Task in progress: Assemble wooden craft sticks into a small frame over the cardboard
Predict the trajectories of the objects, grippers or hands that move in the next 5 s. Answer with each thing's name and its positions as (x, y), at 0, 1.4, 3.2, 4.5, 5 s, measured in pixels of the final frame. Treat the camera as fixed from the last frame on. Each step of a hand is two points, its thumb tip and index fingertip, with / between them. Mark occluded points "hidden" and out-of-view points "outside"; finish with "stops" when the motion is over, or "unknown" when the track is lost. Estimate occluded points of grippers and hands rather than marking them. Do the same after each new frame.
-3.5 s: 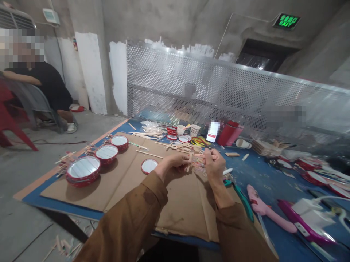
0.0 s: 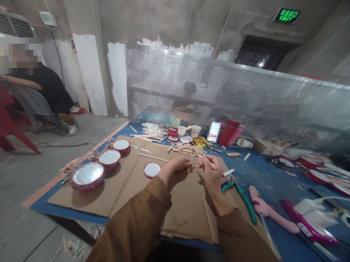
peach marker pen: (207, 160) (201, 163) (199, 163) (210, 158) (120, 185)
right hand: (203, 155)/(202, 159) (195, 157)/(195, 159) (194, 157)/(195, 162) (209, 154)/(210, 157) (129, 220)/(130, 198)

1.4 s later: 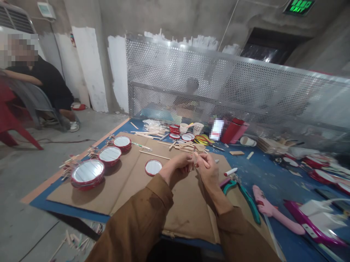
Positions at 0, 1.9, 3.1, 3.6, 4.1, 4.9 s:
peach marker pen: (203, 161) (202, 161) (213, 156) (121, 183) hidden hidden
right hand: (197, 155)/(197, 157) (197, 155)/(198, 160) (212, 152)/(212, 155) (130, 219)/(131, 196) unknown

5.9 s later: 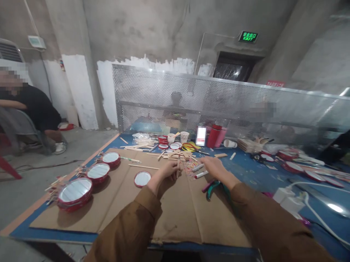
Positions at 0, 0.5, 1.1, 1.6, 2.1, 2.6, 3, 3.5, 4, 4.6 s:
dark pink marker pen: (207, 187) (207, 187) (207, 187) (207, 187) (202, 161) (195, 167) (191, 167) (189, 167) (192, 167) (189, 166)
white marker with red end: (206, 175) (198, 174) stops

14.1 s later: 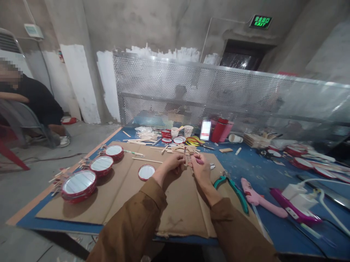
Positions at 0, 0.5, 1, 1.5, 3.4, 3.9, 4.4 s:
dark pink marker pen: (199, 159) (200, 158) (199, 158) (196, 159) hidden hidden (190, 154)

